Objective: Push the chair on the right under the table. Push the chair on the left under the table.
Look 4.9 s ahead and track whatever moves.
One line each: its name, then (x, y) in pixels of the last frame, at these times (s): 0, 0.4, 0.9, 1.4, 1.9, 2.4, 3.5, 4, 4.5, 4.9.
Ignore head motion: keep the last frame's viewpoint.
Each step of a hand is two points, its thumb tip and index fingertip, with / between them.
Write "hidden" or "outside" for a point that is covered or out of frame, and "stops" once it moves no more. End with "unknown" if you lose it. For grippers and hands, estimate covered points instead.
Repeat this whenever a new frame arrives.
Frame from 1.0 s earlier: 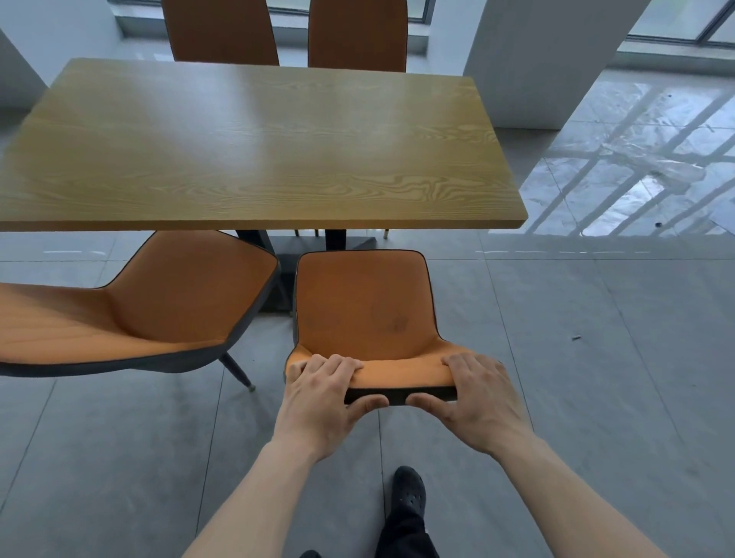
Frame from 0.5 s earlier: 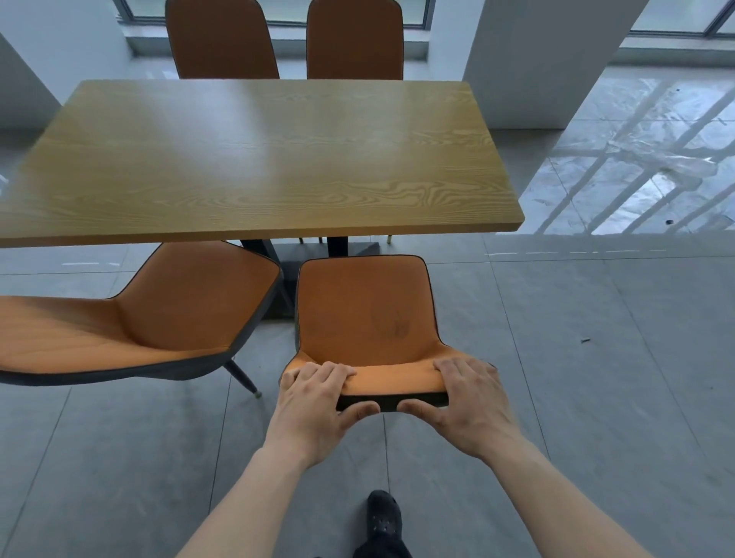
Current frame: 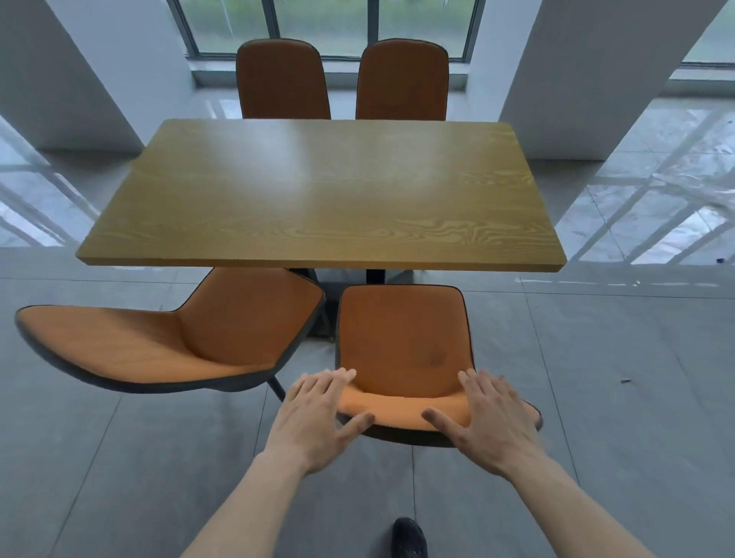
orange padded chair: (207, 339) (207, 339) (207, 334) (205, 346) (210, 365) (200, 369) (175, 367) (165, 366) (144, 365) (112, 366)
left hand: (371, 411)/(354, 367) (154, 365)/(163, 326) (38, 349)/(79, 311) (51, 382)/(72, 359) (84, 425)/(106, 390) (82, 431)/(101, 402) (82, 431)/(94, 403) (82, 430)/(89, 405) (81, 431)/(97, 401) (64, 430)/(99, 376)
right hand: (426, 408)/(460, 368) (211, 375)/(278, 334) (40, 368)/(137, 342) (82, 398)/(131, 393) (104, 434)/(175, 386) (108, 435)/(185, 392) (104, 439)/(180, 396) (109, 438)/(180, 396) (107, 438)/(177, 398) (97, 438)/(169, 395)

